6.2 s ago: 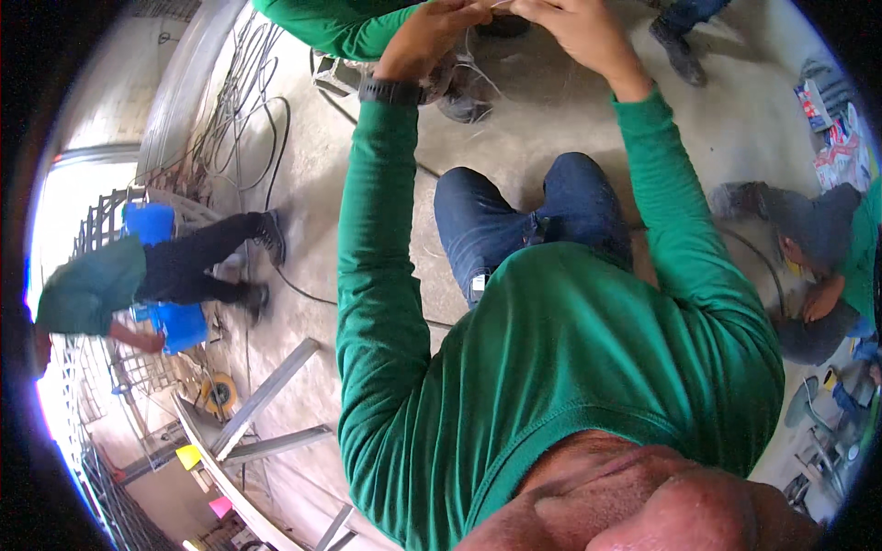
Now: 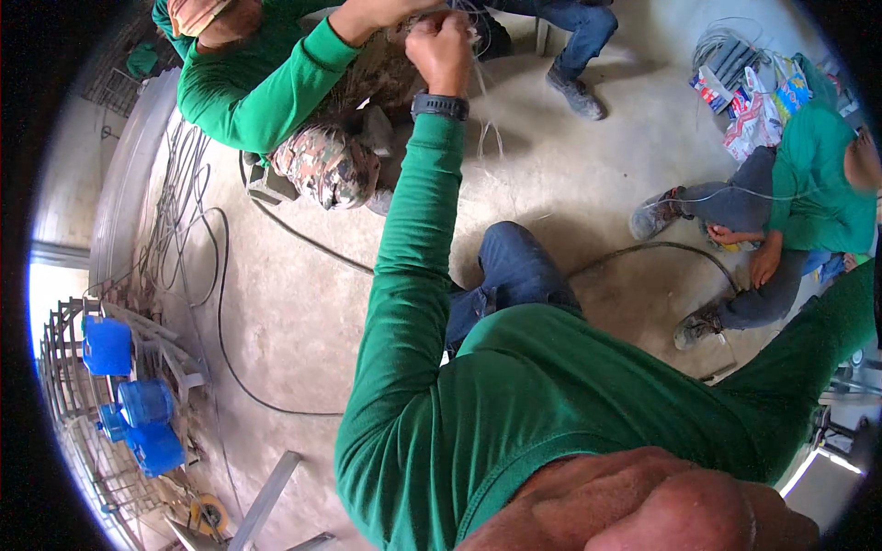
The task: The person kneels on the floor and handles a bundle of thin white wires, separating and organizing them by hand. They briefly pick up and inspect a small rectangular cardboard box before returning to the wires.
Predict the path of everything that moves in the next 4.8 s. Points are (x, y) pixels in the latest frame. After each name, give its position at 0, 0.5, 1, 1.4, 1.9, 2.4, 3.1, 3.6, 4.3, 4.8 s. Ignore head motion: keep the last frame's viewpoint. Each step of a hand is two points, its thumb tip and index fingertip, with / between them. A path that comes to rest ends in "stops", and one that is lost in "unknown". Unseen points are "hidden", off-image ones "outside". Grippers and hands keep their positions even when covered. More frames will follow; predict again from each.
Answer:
bundle of thin white wires: (477, 62) (431, 85) (412, 100) (405, 98) (428, 112) (441, 122) (480, 82) (449, 108) (397, 146) (400, 146)
left hand: (457, 14)/(458, 19) (367, 103)/(375, 106) (377, 156)/(375, 154) (442, 137)/(440, 136) (442, 1)/outside outside (451, 7)/outside (425, 56)/(430, 54) (388, 114)/(397, 113) (392, 129)/(398, 133)

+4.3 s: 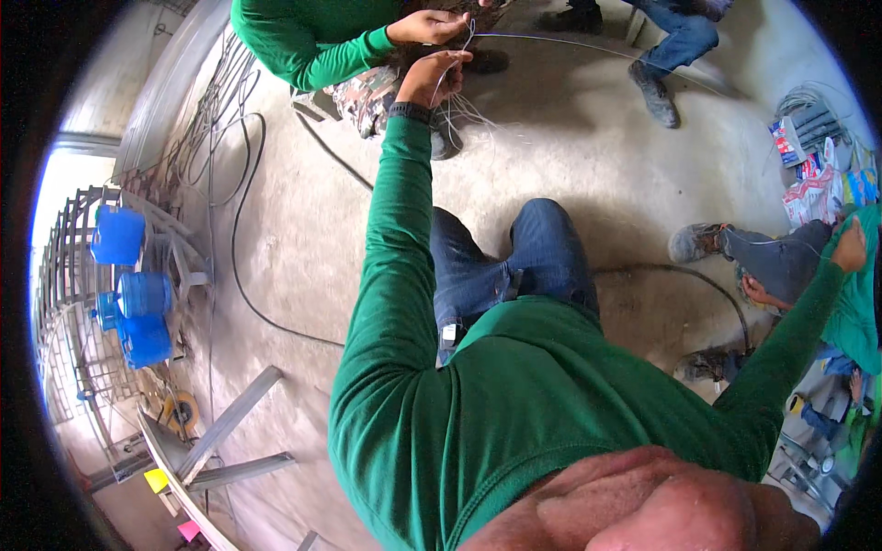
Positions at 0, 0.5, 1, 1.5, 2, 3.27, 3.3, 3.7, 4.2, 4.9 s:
bundle of thin white wires: (459, 90) (463, 90) (445, 84) (479, 42) (531, 105) stops
small flat cardboard box wound with wire: hidden hidden hidden hidden hidden (569, 249) (565, 247) (486, 220) (399, 277) (357, 306)
left hand: (457, 55)/(468, 57) (458, 71)/(464, 77) (438, 81)/(451, 81) (470, 80)/(474, 87) (445, 81)/(445, 77) (564, 228)/(562, 222) (562, 226)/(560, 219) (488, 194)/(499, 195) (408, 246)/(400, 253) (350, 254)/(364, 272)
right hand: (853, 218)/(856, 219) (852, 232)/(862, 235) (861, 270)/(861, 276) (833, 364)/(829, 372) (838, 383)/(839, 394) (791, 313)/(790, 308) (787, 309)/(786, 305) (687, 225)/(709, 223) (480, 215)/(481, 174) (427, 260)/(415, 237)

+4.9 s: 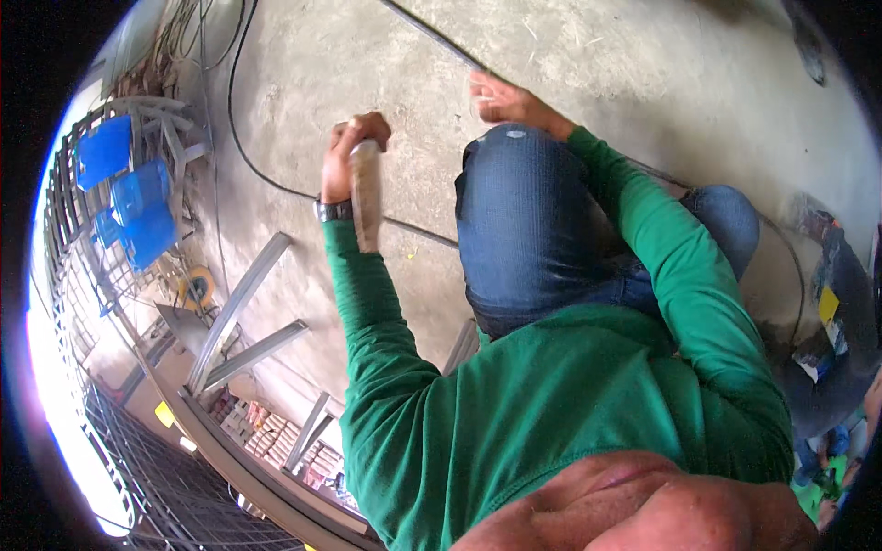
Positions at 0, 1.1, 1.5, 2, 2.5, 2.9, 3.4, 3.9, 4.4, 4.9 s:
small flat cardboard box wound with wire: (367, 196) (354, 270) (365, 270) (340, 227) (318, 277) (328, 290) (326, 285) (332, 316) (366, 282) (434, 261)
left hand: (355, 115)/(378, 141) (340, 226)/(365, 234) (337, 219)/(384, 236) (278, 178)/(339, 180) (253, 247)/(306, 255) (252, 251)/(326, 272) (236, 243)/(321, 267) (240, 286)/(323, 308) (308, 191)/(410, 181) (519, 155)/(535, 170)
right hand: (482, 121)/(465, 86) (537, 47)/(520, 26) (641, 35)/(641, 46) (802, 232)/(789, 230) (781, 166)/(777, 165) (640, 127)/(637, 50) (526, 113)/(517, 38) (460, 123)/(438, 59) (527, 26)/(497, 41) outside

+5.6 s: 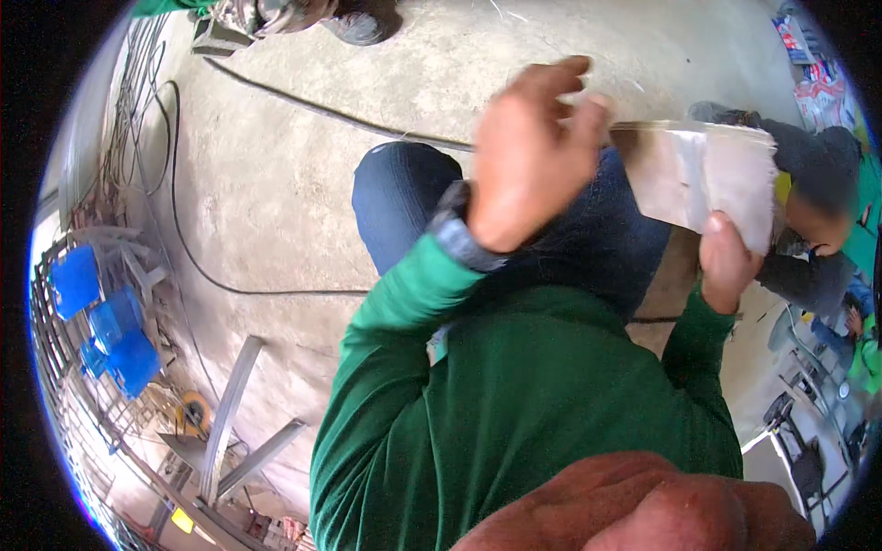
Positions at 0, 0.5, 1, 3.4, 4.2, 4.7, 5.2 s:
small flat cardboard box wound with wire: (699, 179) (811, 194) (832, 196) hidden (343, 120) (553, 137) (232, 170)
left hand: (593, 97)/(584, 89) (678, 83)/(684, 86) outside (89, 118)/(102, 84) (255, 142)/(277, 123) (402, 142)/(415, 145) (120, 195)/(100, 157)
right hand: (716, 213)/(738, 174) (823, 243)/(852, 224) (840, 234)/(859, 219) unknown

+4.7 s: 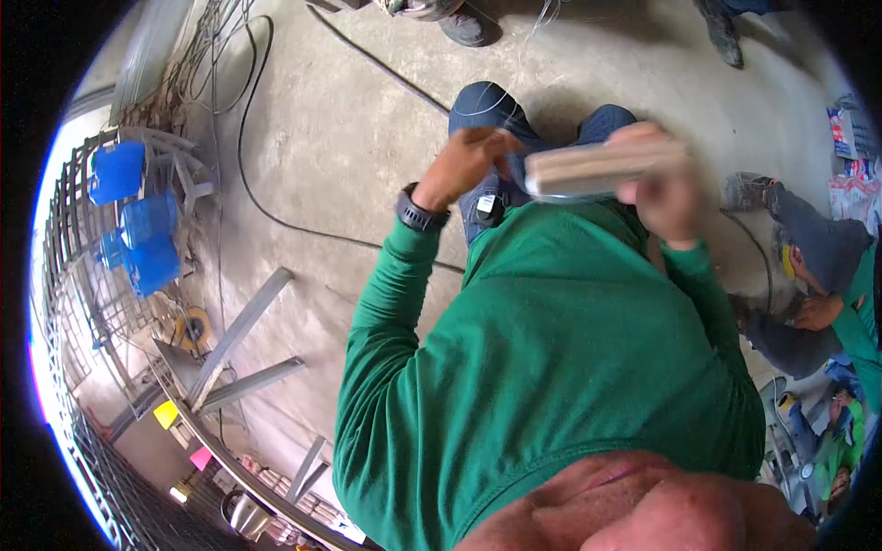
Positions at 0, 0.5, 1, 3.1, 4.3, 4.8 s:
bundle of thin white wires: (546, 17) (546, 17) (546, 17) (460, 41) (485, 38) (540, 26)
small flat cardboard box wound with wire: (604, 168) (410, 118) (435, 141) (284, 90) (205, 120) (279, 336)
left hand: (502, 140)/(508, 145) (328, 93)/(317, 59) (401, 112)/(412, 118) unknown
right hand: (625, 193)/(631, 141) (406, 93)/(392, 85) (455, 155)/(426, 117) (195, 25)/(202, 49) outside unknown

